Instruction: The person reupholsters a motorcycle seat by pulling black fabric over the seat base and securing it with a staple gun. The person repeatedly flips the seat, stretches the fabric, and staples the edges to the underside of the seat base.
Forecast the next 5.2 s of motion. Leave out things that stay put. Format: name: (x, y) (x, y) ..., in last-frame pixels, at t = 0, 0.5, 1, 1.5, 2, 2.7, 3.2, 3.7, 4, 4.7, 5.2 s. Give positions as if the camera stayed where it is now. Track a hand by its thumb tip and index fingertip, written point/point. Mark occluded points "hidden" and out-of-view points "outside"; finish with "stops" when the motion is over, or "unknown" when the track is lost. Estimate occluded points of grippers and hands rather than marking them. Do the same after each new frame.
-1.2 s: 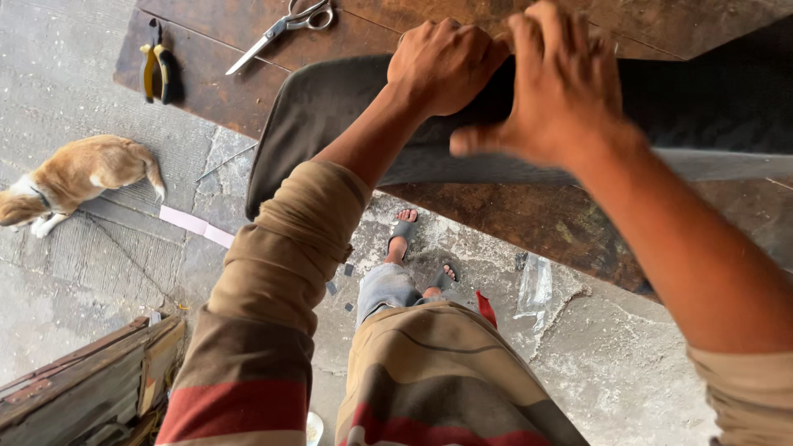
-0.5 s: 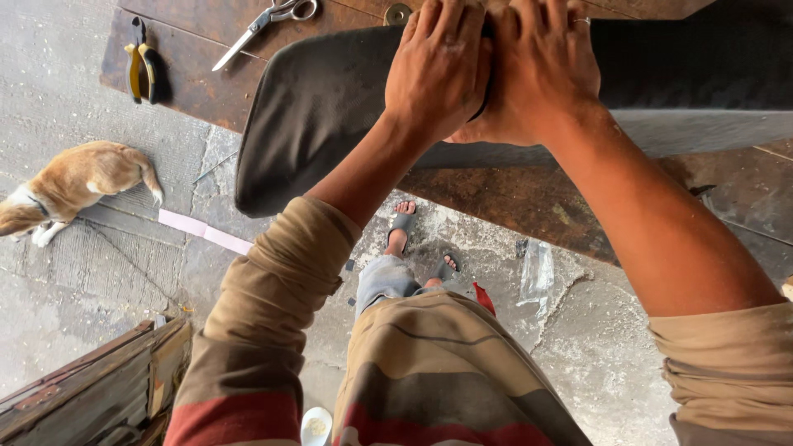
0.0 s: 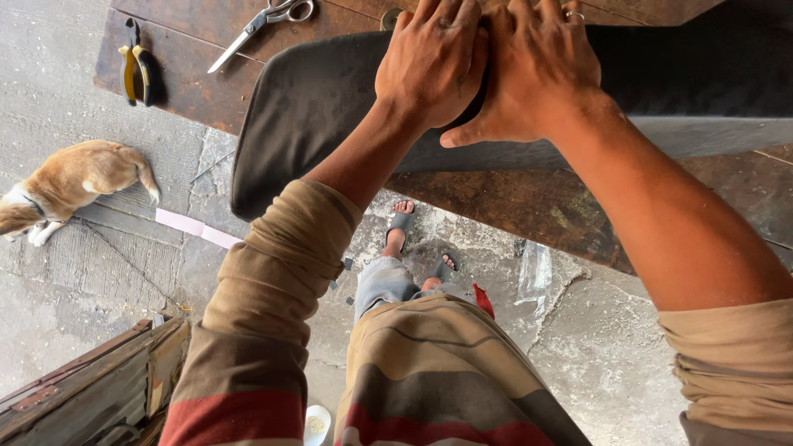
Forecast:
motorcycle seat with black cover: (545, 99) (544, 103) (528, 105) (501, 93) (529, 96) (540, 128) (503, 105) (516, 112) (519, 107) (519, 120) (518, 124)
left hand: (482, 38)/(473, 10) (488, 37)/(476, 41) (464, 17)/(468, 5) (364, 194)/(323, 79) (351, 171)/(313, 70) (357, 183)/(350, 143) (444, 233)/(437, 208) (508, 215)/(497, 195) (509, 206)/(496, 198) (506, 208)/(504, 201) (509, 207)/(505, 200)
right hand: (454, 146)/outside (461, 150)/(515, 47) (470, 149)/(532, 60) (478, 133)/(537, 50) (470, 136)/(536, 63) (471, 207)/(535, 125) (520, 182)/(525, 186) (519, 199)/(521, 197) (513, 214)/(534, 196) (509, 218)/(506, 225) (640, 244)/(707, 214)

